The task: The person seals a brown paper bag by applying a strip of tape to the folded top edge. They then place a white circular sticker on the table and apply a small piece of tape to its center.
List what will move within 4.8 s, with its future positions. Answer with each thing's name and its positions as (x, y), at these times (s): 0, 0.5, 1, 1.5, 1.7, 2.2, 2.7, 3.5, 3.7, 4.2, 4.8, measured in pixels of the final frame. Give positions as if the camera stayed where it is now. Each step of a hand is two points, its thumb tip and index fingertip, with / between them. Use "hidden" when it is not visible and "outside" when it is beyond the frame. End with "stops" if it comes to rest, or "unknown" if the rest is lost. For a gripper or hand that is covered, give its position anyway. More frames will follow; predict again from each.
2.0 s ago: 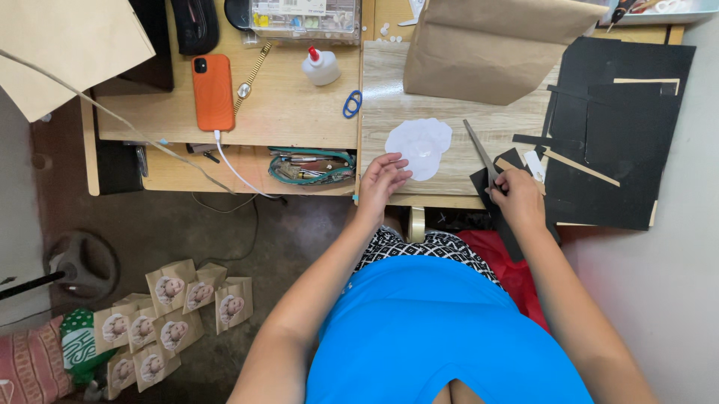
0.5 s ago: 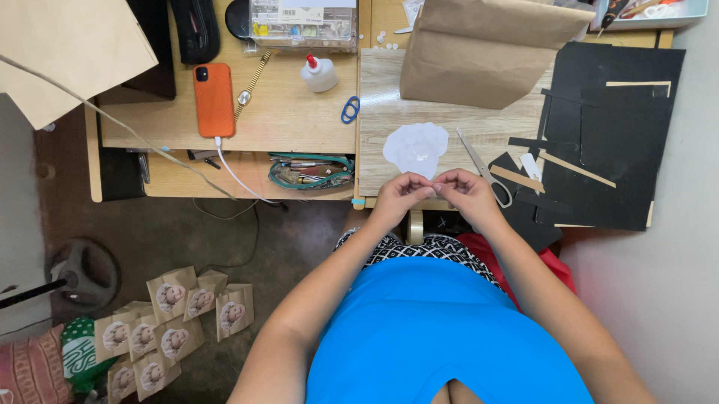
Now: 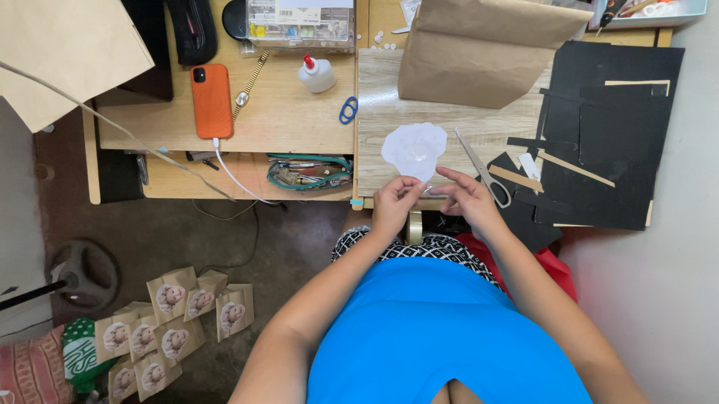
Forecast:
piece of clear tape: (428, 187) (420, 184) (419, 186) (418, 182) (420, 182) (419, 174) stops
left hand: (425, 185)/(423, 186) (414, 176)/(416, 176) (414, 179)/(416, 182) (410, 175)/(403, 173) (417, 183)/(415, 179) (413, 172)/(408, 167) (413, 172)/(406, 171) (413, 180)/(411, 176) (411, 182)/(411, 175) (410, 183)/(410, 177) (407, 203)/(399, 208)
right hand: (454, 194)/(439, 169) (431, 192)/(423, 177) (426, 185)/(424, 182) (428, 181)/(430, 174) (427, 183)/(429, 175) (427, 173)/(435, 171) (428, 174)/(434, 170) (425, 175)/(431, 173) (426, 175)/(432, 172) (432, 177)/(432, 173) (446, 199)/(439, 197)

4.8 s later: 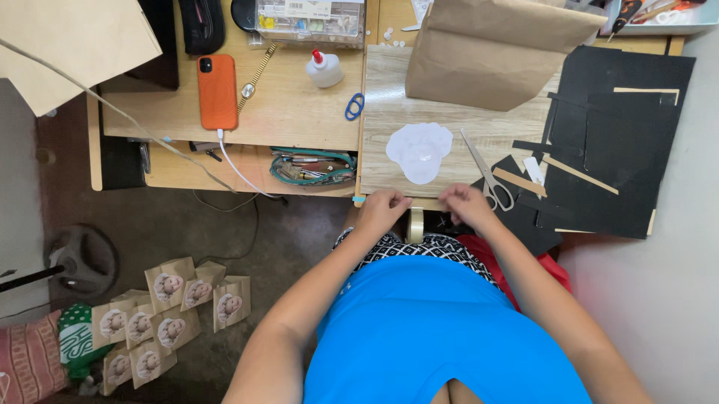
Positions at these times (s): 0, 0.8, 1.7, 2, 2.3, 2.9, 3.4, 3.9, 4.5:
silver scissors: (485, 172) (485, 172) (485, 172) (485, 172) (485, 172) (488, 172) (482, 197) (466, 210) (463, 209)
piece of clear tape: hidden hidden hidden hidden hidden hidden hidden (415, 187) (410, 162)
small black cardboard piece: (525, 217) (525, 217) (525, 217) (525, 217) (525, 217) (536, 218) (514, 216) (510, 222) hidden
left hand: (410, 202)/(402, 206) (418, 206)/(416, 203) (421, 187)/(420, 185) (421, 186)/(421, 184) (419, 175)/(418, 173) (419, 173)/(419, 172) (417, 172)/(419, 173) (417, 172)/(419, 173) (406, 149)/(407, 149)
right hand: (448, 200)/(441, 198) (418, 239)/(422, 246) (411, 242)/(414, 244) (417, 235)/(418, 241) (417, 228)/(421, 234) (498, 203)/(502, 191) (502, 229)/(505, 224) (492, 232)/(496, 222) (492, 220)/(491, 216)

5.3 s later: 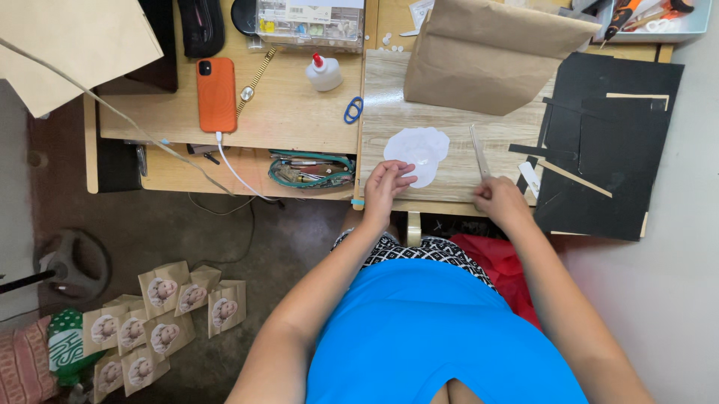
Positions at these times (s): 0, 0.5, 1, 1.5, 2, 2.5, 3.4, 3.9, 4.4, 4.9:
piece of clear tape: (412, 173) (426, 174) (428, 179) (431, 184) (433, 186) (431, 188) (427, 188) stops
left hand: (394, 166)/(404, 165) (412, 182)/(422, 169) (396, 178)/(389, 155) (432, 184)/(430, 180) (421, 179)/(430, 179) (426, 187)/(425, 180) (419, 181)/(418, 178) (415, 177)/(415, 175) (418, 180)/(417, 178) (422, 185)/(420, 182)
right hand: (474, 201)/(480, 194) (433, 176)/(434, 174) (434, 179)/(435, 174) (433, 185)/(437, 179) (440, 180)/(438, 178) (443, 185)/(434, 179) (439, 188)/(433, 184) (435, 185)/(428, 176) (430, 185)/(424, 179) (426, 184)/(425, 183)

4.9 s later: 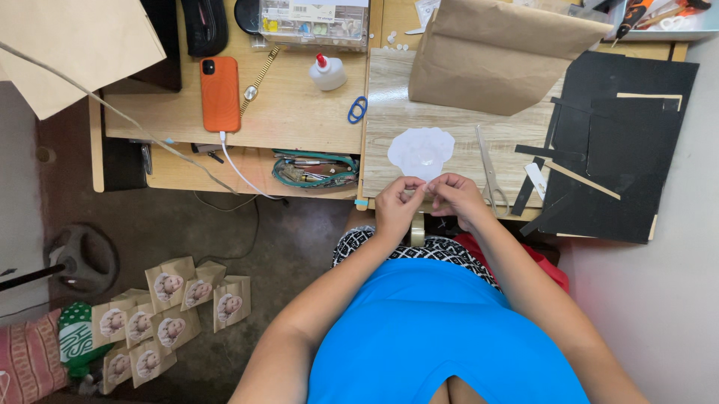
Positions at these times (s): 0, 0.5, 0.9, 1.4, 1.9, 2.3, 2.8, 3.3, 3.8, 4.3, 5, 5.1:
piece of clear tape: (427, 186) (418, 173) (421, 154) (421, 142) (421, 132) (420, 130) (417, 131) stops
left hand: (425, 188)/(423, 184) (409, 169)/(409, 170) (401, 151)/(413, 150) (413, 140)/(409, 139) (412, 131)/(407, 133) (415, 128)/(407, 131) (403, 124)/(399, 126) (414, 141)/(411, 131) (403, 153)/(403, 142) (417, 213)/(412, 208) (416, 211)/(416, 208) (416, 208)/(416, 204)
right hand: (429, 186)/(429, 185) (426, 172)/(426, 170) (432, 158)/(432, 157) (432, 144)/(431, 141) (431, 136)/(432, 137) (428, 133)/(432, 137) (429, 131)/(435, 127) (431, 133)/(435, 128) (442, 142)/(440, 134) (444, 217)/(439, 222) (420, 241)/(424, 249) (419, 237)/(424, 247)

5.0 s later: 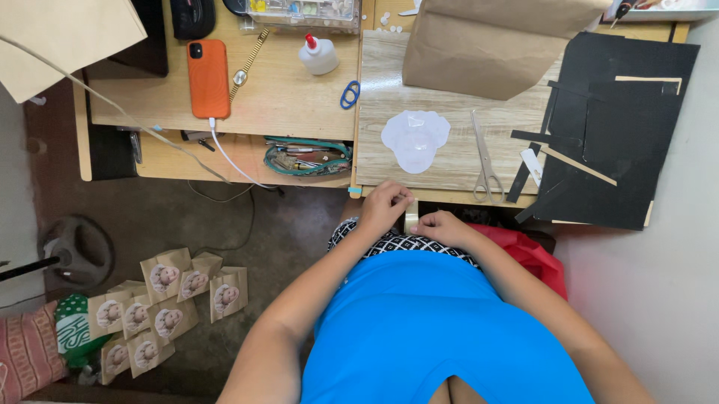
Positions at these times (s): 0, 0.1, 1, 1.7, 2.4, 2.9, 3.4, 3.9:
silver scissors: (484, 158) (484, 158) (484, 158) (486, 163) (480, 196) (459, 201) (482, 153) (483, 155)
piece of clear tape: hidden hidden hidden hidden hidden (410, 179) (387, 143) (399, 161)
left hand: (411, 199)/(410, 195) (410, 195)/(411, 192) (417, 179)/(416, 176) (419, 165)/(418, 164) (416, 162)/(416, 162) (414, 162)/(415, 161) (373, 133)/(383, 136) (377, 152)/(389, 152)
right hand: (414, 230)/(419, 238) (414, 225)/(418, 235) (416, 228)/(423, 239) (484, 193)/(495, 185) (505, 224)/(509, 218) (483, 215)/(479, 204) (489, 183)/(495, 174) (479, 186)/(487, 181)

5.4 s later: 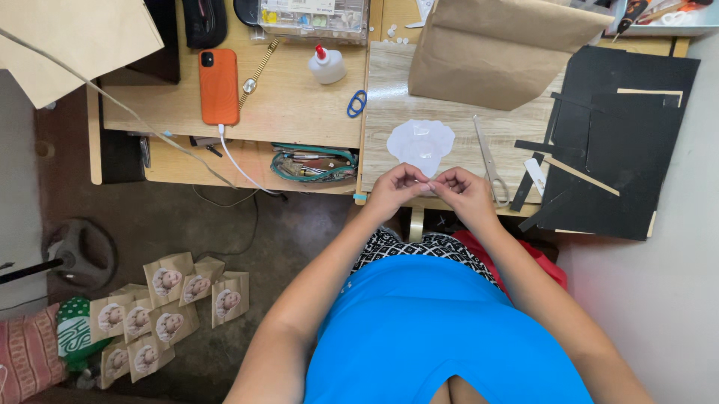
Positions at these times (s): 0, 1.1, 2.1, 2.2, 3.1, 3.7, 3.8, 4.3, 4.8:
piece of clear tape: (430, 184) (429, 183) (433, 181) (433, 180) (443, 150) (448, 141) stops
left hand: (431, 188)/(427, 177) (425, 173)/(422, 175) (431, 173)/(427, 175) (430, 174)/(426, 175) (441, 147)/(440, 137) (447, 131)/(447, 122) (446, 133)/(443, 124) (444, 130)/(441, 124) (443, 109)/(443, 107)
right hand: (432, 185)/(434, 181) (440, 185)/(433, 177) (440, 182)/(437, 180) (439, 179)/(439, 178) (446, 152)/(448, 155) (450, 144)/(441, 162) (449, 143)/(440, 161) (447, 143)/(436, 159) (446, 144)/(434, 157)

